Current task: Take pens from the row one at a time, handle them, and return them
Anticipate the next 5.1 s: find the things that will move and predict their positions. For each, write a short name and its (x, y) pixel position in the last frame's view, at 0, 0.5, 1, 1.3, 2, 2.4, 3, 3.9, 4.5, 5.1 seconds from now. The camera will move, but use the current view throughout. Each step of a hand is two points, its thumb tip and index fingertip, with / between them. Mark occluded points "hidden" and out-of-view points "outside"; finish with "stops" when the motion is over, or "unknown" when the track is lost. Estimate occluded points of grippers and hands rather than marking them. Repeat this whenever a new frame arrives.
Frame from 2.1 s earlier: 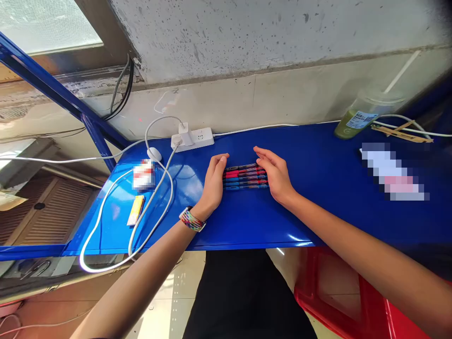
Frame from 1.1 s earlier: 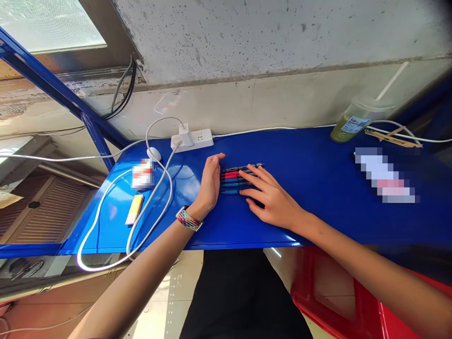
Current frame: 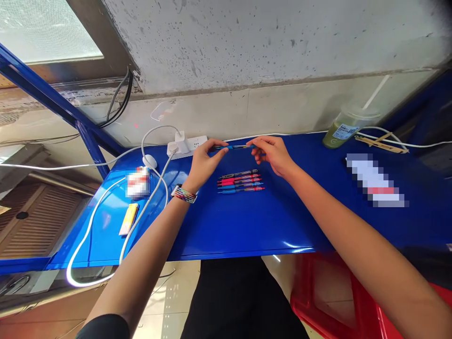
left hand: (227, 148)/(229, 147) (225, 157)/(227, 153) (227, 157)/(228, 155) (225, 149)/(225, 167) (227, 157)/(223, 149) (225, 152)/(221, 153) (218, 149)/(217, 151) (215, 144)/(214, 154) (218, 144)/(215, 155) (226, 151)/(224, 152)
right hand: (248, 142)/(247, 146) (250, 149)/(253, 149) (249, 155)/(254, 153) (248, 153)/(253, 151) (249, 151)/(252, 150) (249, 151)/(253, 150) (258, 146)/(262, 146) (263, 142)/(266, 144) (261, 143)/(264, 145) (252, 148)/(255, 149)

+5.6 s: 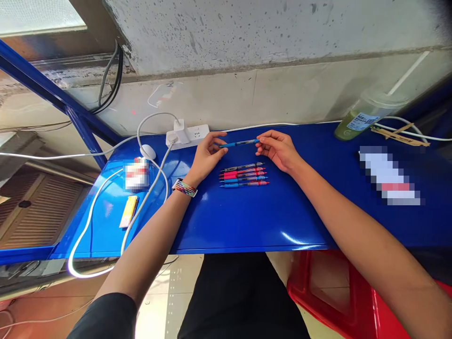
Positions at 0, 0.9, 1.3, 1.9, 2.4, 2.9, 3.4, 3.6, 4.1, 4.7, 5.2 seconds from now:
right hand: (255, 140)/(259, 140) (266, 134)/(256, 132) (267, 136)/(261, 134) (266, 133)/(262, 134) (267, 135)/(262, 134) (270, 133)/(265, 130) (268, 134)/(265, 131) (269, 131)/(264, 129) (266, 134)/(264, 130) (267, 131)/(262, 128) (268, 131)/(265, 130)

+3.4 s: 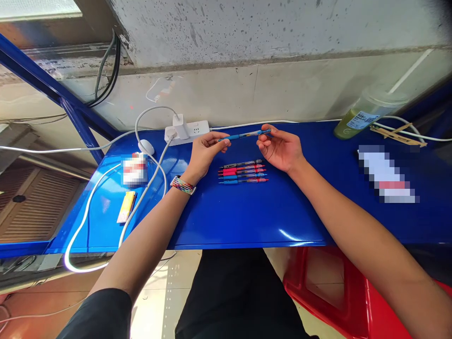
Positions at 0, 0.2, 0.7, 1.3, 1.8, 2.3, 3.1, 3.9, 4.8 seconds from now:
blue pen: (245, 136) (246, 134) (245, 136) (246, 134) (247, 135) (247, 135) (242, 139) (243, 157) (242, 160)
left hand: (231, 142)/(229, 138) (230, 141)/(229, 138) (231, 141)/(228, 138) (231, 141)/(228, 138) (232, 141)/(229, 139) (232, 141)/(228, 139) (230, 142)/(226, 140) (235, 157)/(235, 159) (235, 148)/(238, 152)
right hand: (268, 131)/(265, 128) (270, 128)/(264, 125) (267, 131)/(265, 127) (267, 128)/(262, 124) (268, 128)/(265, 126) (268, 130)/(266, 127) (259, 132)/(257, 131) (255, 155)/(251, 154) (255, 143)/(249, 145)

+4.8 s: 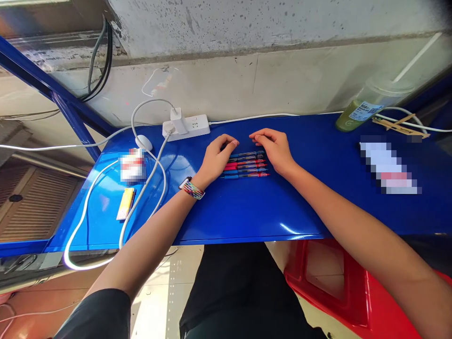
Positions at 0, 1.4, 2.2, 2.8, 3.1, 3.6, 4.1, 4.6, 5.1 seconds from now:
blue pen with red top: (245, 176) (245, 176) (241, 178) (241, 183) (240, 173) (243, 144) (243, 135) stops
left hand: (235, 142)/(238, 146) (229, 140)/(233, 149) (220, 128)/(227, 145) (217, 125)/(226, 143) (215, 122)/(225, 140) (243, 143)/(242, 144) (229, 136)/(228, 136) (233, 135)/(227, 131) (226, 129)/(225, 135)
right hand: (255, 137)/(249, 139) (250, 143)/(244, 148) (232, 174)/(236, 182) (233, 186)/(238, 184) (234, 177)/(239, 176) (243, 147)/(247, 149) (259, 134)/(258, 132) stops

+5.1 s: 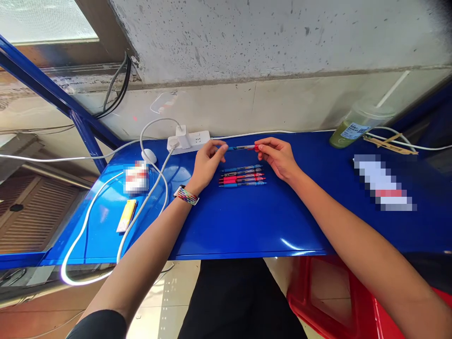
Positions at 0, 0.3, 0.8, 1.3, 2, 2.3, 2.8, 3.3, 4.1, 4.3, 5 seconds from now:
left hand: (227, 145)/(226, 151) (223, 142)/(222, 153) (220, 147)/(219, 143) (219, 149)/(218, 145) (220, 149)/(219, 145) (223, 150)/(222, 146) (234, 153)/(227, 152) (225, 144)/(228, 147) (230, 154)/(230, 147) (228, 151)/(227, 147) (232, 152)/(229, 147)
right hand: (256, 148)/(256, 145) (261, 146)/(260, 143) (268, 142)/(268, 142) (271, 140)/(269, 142) (271, 140)/(270, 141) (268, 141)/(267, 143) (258, 143)/(258, 145) (256, 144)/(257, 146) (259, 143)/(255, 141) (264, 138)/(253, 139) (266, 141)/(263, 138)

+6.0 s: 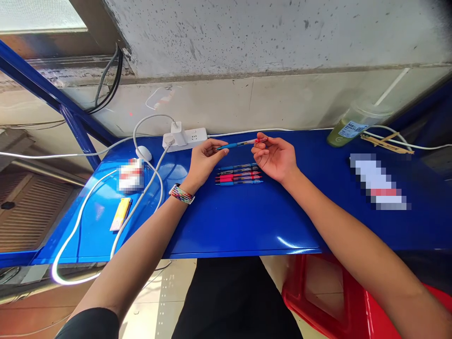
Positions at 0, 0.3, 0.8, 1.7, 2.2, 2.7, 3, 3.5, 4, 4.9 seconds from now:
blue pen with red top: (243, 143) (243, 144) (243, 143) (245, 143) (242, 142) (240, 154) (239, 161) stops
left hand: (230, 152)/(227, 146) (229, 152)/(226, 146) (230, 151)/(227, 145) (229, 150)/(226, 146) (228, 150)/(226, 145) (229, 157)/(230, 158) (229, 163)/(232, 164) (227, 161)/(230, 163) (226, 151)/(232, 157) (224, 145)/(228, 156)
right hand: (266, 140)/(261, 136) (266, 139)/(263, 135) (266, 139)/(263, 136) (268, 136)/(260, 134) (267, 135)/(257, 134) (252, 153)/(248, 154) (250, 160)/(247, 162) (250, 161)/(247, 163) (250, 152)/(243, 155) (250, 153)/(244, 154)

